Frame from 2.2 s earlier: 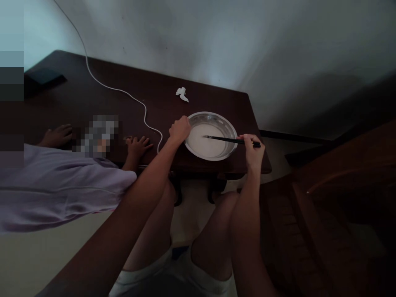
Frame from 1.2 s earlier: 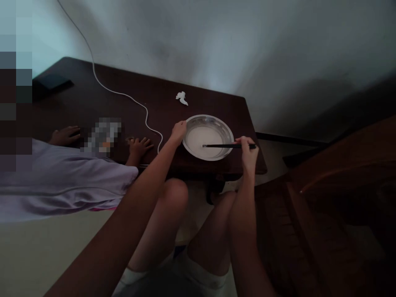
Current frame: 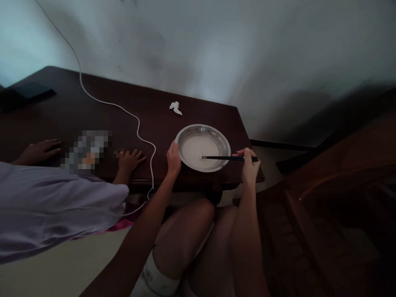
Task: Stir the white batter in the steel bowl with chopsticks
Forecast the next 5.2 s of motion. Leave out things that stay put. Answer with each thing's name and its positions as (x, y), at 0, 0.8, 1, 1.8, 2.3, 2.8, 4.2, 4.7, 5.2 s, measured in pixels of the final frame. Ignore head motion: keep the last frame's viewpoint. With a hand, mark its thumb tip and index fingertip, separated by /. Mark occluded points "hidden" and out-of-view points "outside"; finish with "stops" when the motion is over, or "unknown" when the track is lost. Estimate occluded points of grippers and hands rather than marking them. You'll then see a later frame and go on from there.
pair of black chopsticks: (230, 158) (234, 158) (224, 151) (221, 151) (232, 151) (232, 156) (217, 150) (222, 149) (231, 151)
right hand: (247, 147)/(237, 154) (250, 147)/(241, 153) (235, 146)/(229, 151) (235, 146)/(228, 150) (243, 144)/(236, 151) (248, 144)/(239, 152) (230, 144)/(224, 148) (234, 144)/(227, 148) (244, 143)/(235, 150)

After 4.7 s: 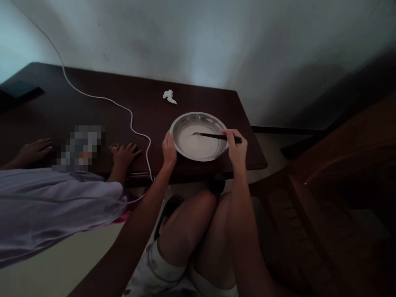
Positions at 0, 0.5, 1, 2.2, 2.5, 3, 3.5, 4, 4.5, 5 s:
pair of black chopsticks: (218, 137) (228, 138) (234, 144) (223, 138) (217, 143) (217, 139) (219, 138) (225, 133) (232, 136) (230, 145)
right hand: (231, 130)/(224, 135) (241, 128)/(233, 136) (253, 128)/(242, 135) (232, 128)/(227, 137) (229, 131)/(224, 139) (227, 131)/(222, 137) (230, 128)/(225, 136) (238, 119)/(231, 129) (249, 120)/(239, 131) (247, 125)/(238, 137)

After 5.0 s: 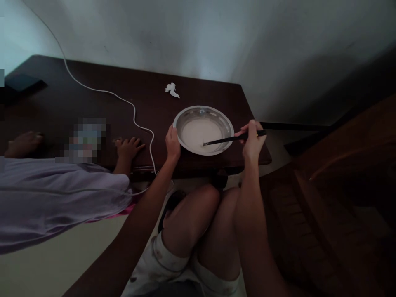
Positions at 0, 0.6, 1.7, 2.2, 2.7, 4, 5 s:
pair of black chopsticks: (235, 139) (221, 135) (236, 140) (229, 144) (224, 141) (238, 141) (223, 142)
left hand: (175, 125)/(180, 124) (174, 125)/(179, 123) (176, 125)/(180, 123) (179, 127)/(181, 125) (179, 128)/(181, 124) stops
right hand: (252, 118)/(242, 130) (231, 126)/(227, 133) (247, 123)/(239, 137) (241, 128)/(233, 141) (231, 133)/(226, 141) (247, 121)/(238, 137) (236, 132)/(228, 142)

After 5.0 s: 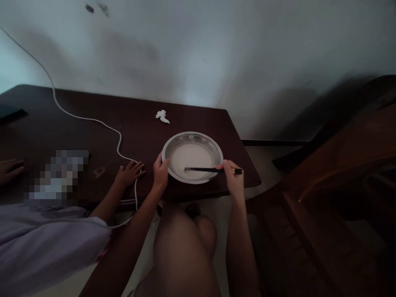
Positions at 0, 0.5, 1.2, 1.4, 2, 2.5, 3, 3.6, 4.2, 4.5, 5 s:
pair of black chopsticks: (213, 170) (212, 164) (205, 171) (220, 171) (206, 168) (220, 174) (215, 178) (218, 170) (209, 176) (222, 177) (216, 177)
right hand: (225, 160)/(218, 169) (220, 161)/(214, 167) (217, 167)/(209, 173) (230, 166)/(219, 173) (218, 164)/(211, 170) (232, 167)/(221, 175) (230, 170)/(216, 177) (228, 166)/(218, 172) (221, 167)/(210, 175) (235, 169)/(222, 176) (228, 168)/(215, 175)

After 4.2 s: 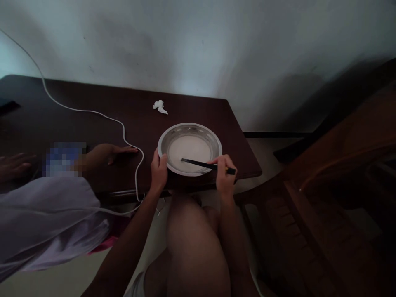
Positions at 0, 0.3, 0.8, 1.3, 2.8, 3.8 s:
pair of black chopsticks: (209, 166) (222, 167) (215, 167) (206, 160) (224, 169) (210, 158)
right hand: (220, 156)/(210, 165) (236, 158)/(222, 166) (228, 158)/(215, 166) (216, 156)/(208, 162) (237, 159)/(224, 167) (220, 157)/(212, 161)

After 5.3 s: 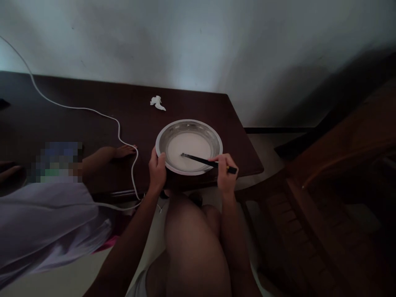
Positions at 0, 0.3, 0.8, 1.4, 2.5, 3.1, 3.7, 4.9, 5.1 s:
pair of black chopsticks: (209, 163) (220, 167) (207, 161) (226, 165) (209, 159) (218, 167) (208, 157) (209, 160) (222, 165)
right hand: (223, 156)/(212, 164) (236, 156)/(223, 164) (221, 155)/(211, 162) (241, 156)/(227, 164) (222, 155)/(213, 159) (233, 157)/(220, 161) (219, 155)/(210, 158) (221, 156)/(212, 160) (237, 157)/(224, 161)

